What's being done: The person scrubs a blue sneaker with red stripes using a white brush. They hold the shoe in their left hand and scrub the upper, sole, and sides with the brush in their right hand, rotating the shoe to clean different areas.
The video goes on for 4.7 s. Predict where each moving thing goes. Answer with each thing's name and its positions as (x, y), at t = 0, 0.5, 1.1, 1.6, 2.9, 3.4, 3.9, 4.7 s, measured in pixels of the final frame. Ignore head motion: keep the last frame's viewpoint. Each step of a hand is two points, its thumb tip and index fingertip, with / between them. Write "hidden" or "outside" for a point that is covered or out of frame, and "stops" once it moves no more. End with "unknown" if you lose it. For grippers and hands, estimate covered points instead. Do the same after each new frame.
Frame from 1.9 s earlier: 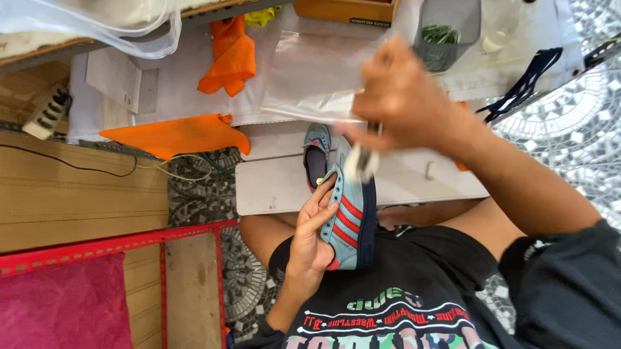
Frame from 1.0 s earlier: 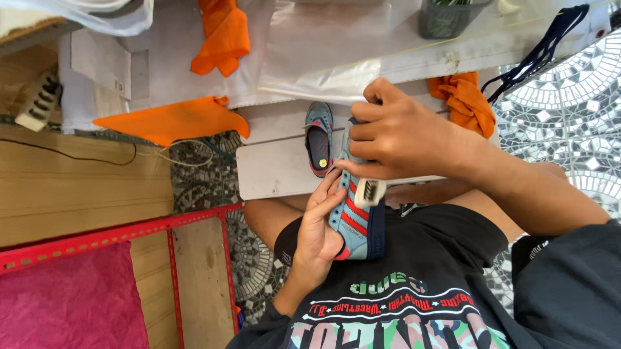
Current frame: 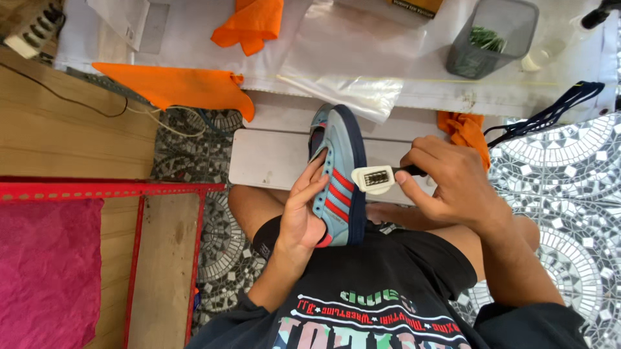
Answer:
light blue sneaker with red stripes, unlaced: (340, 179) (336, 171) (335, 176) (341, 181) (353, 169) (326, 174) stops
white brush with black handle: (388, 176) (399, 174) (376, 160) (360, 198) (480, 155) (408, 162) (397, 156) (397, 156)
small off-white eraser block: (440, 179) (440, 179) (440, 179) (440, 179) (440, 179) (440, 179) (428, 169) (407, 152)
left hand: (326, 183)/(328, 156) (323, 186)/(316, 151) (323, 189)/(316, 158) (325, 192)/(323, 160) (350, 210)/(336, 169) (325, 216)/(306, 172) (321, 211)/(304, 166) (318, 215)/(305, 167)
right hand: (398, 176)/(407, 176) (397, 194)/(405, 193) (386, 169)/(393, 162) (377, 195)/(382, 187) (436, 141)/(443, 140) (399, 166)/(398, 158) (430, 173)/(445, 166) (420, 154)/(398, 144)

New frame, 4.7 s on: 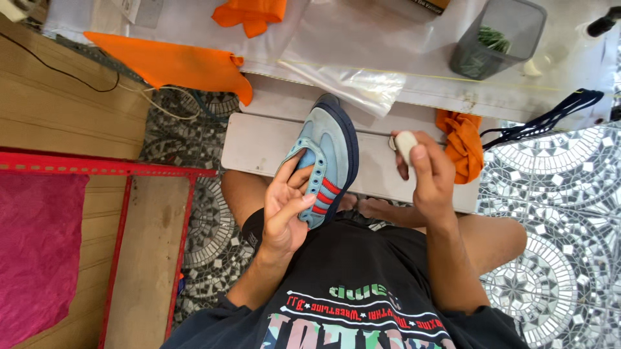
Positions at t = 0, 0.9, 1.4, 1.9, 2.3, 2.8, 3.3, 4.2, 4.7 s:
light blue sneaker with red stripes, unlaced: (322, 163) (320, 147) (321, 148) (320, 148) (316, 149) (317, 150) (316, 150) (315, 153) (316, 156)
small off-white eraser block: (407, 146) (418, 154) (423, 158) (424, 159) (420, 167) (412, 170) (412, 170) (402, 178) (398, 173)
left hand: (311, 204)/(302, 154) (309, 190)/(297, 141) (309, 191)/(297, 140) (306, 192)/(296, 140) (303, 194)/(293, 141) stops
right hand: (420, 150)/(398, 138) (410, 143)/(403, 151) (408, 144)/(406, 169) (413, 142)/(406, 179) (445, 147)/(416, 179) (418, 172)/(406, 181) (423, 160)/(407, 182) (426, 156)/(394, 191) (431, 170)/(389, 165)

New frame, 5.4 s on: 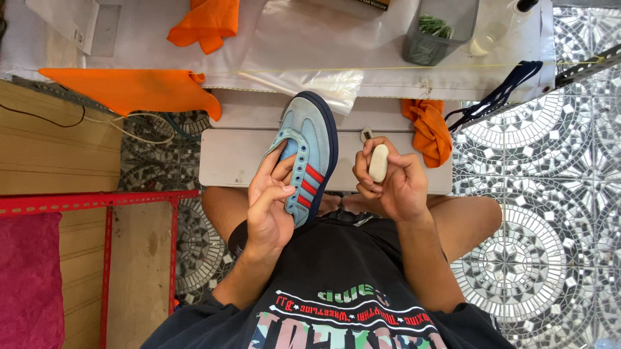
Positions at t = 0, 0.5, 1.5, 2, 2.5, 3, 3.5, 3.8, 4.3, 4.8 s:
light blue sneaker with red stripes, unlaced: (305, 157) (300, 157) (295, 161) (310, 162) (317, 165) (308, 166) (315, 166) (310, 165) (301, 162) (291, 152)
small off-white eraser block: (378, 163) (375, 167) (360, 164) (372, 174) (370, 175) (361, 179) (370, 173) (378, 180) (355, 175) (343, 166)
left hand: (290, 195)/(286, 145) (287, 197)/(280, 148) (283, 199)/(274, 152) (294, 207)/(289, 156) (301, 215)/(296, 157) (294, 212)/(286, 161) (307, 208)/(294, 161) (306, 211)/(289, 165) (295, 208)/(280, 160) (296, 207)/(266, 158)
right hand: (396, 163)/(369, 155) (386, 158)/(368, 167) (365, 163)/(355, 154) (373, 176)/(364, 163) (366, 179)/(372, 163) (351, 181)/(357, 169) (356, 174)/(363, 162) (342, 185)/(350, 171) (345, 174)/(346, 164) (336, 165)/(337, 152)

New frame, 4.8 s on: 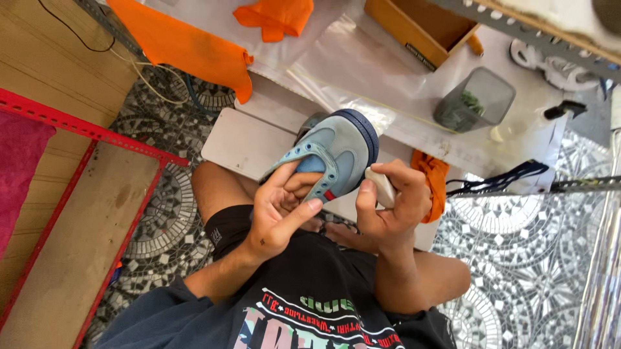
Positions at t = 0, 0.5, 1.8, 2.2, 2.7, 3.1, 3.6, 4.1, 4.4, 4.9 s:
light blue sneaker with red stripes, unlaced: (331, 158) (327, 155) (331, 175) (323, 169) (325, 169) (314, 166) (313, 164) (325, 171) (326, 174) (323, 167)
white brush with black handle: (392, 174) (392, 174) (392, 174) (392, 174) (362, 183) (353, 180) (327, 171) (298, 202) (317, 213) (317, 216)
small off-white eraser block: (380, 187) (362, 209) (401, 159) (394, 191) (390, 193) stops
left hand: (317, 208)/(305, 155) (311, 220)/(300, 150) (289, 206)/(315, 159) (281, 201)/(306, 157) (275, 208)/(305, 157) (270, 209)/(299, 153) (269, 203)/(296, 150) (311, 205)/(308, 159) stops
right hand: (374, 184)/(380, 173) (373, 194)/(378, 179) (401, 151)/(419, 145) (393, 191)/(407, 184) (369, 189)/(381, 186) (369, 186)/(372, 183) (386, 200)/(375, 186) (383, 205)/(393, 193) (384, 217)/(398, 209) (365, 230)/(381, 220)

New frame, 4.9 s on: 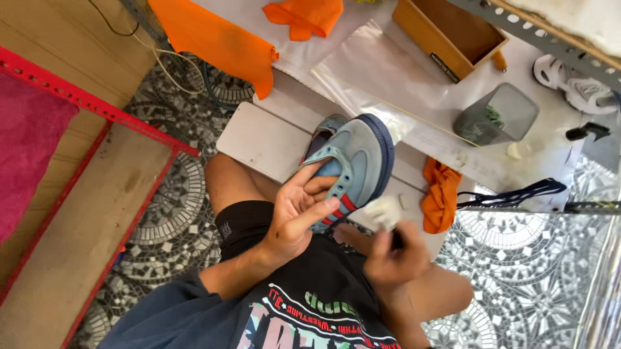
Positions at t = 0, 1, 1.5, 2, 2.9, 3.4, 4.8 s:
light blue sneaker with red stripes, unlaced: (351, 171) (346, 172) (345, 179) (335, 180) (339, 180) (333, 182) (344, 180)
white brush with black handle: (388, 221) (435, 190) (405, 186) hidden (420, 177) (393, 185) (501, 220)
left hand: (335, 206)/(333, 161) (338, 214)/(326, 167) (350, 213)/(345, 177) (348, 201)/(358, 179) (357, 207)/(361, 191) (353, 206)/(355, 195) (343, 219)/(335, 187)
right hand: (385, 236)/(401, 228) (415, 209)/(430, 205) (420, 203)/(436, 197) (403, 209)/(420, 203) (408, 191)/(416, 181) (383, 201)/(390, 191) (404, 219)/(414, 214)

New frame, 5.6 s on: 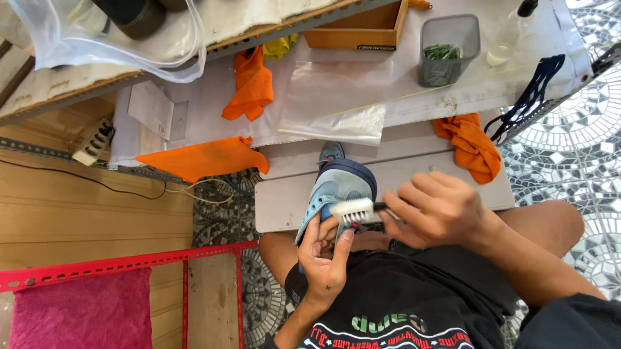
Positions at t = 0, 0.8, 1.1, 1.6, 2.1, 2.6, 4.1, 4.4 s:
light blue sneaker with red stripes, unlaced: (336, 197) (340, 194) (337, 197) (340, 199) (347, 213) (364, 244) (371, 256) (375, 244)
white brush with black handle: (367, 208) (382, 182) (372, 193) (385, 197) (382, 204) (398, 160) (387, 225) (389, 198)
left hand: (349, 238)/(326, 209) (347, 230)/(333, 203) (348, 231)/(335, 208) (348, 234)/(331, 207) (342, 235)/(330, 201) (355, 240)/(364, 214) (366, 244)/(370, 230) (367, 244)/(368, 227)
right hand: (381, 219)/(394, 205) (395, 190)/(399, 183) (383, 200)/(387, 192) (397, 204)/(400, 197) (396, 209)/(395, 202) (411, 168)/(420, 162) (368, 206)/(400, 202) (383, 163)/(416, 173)

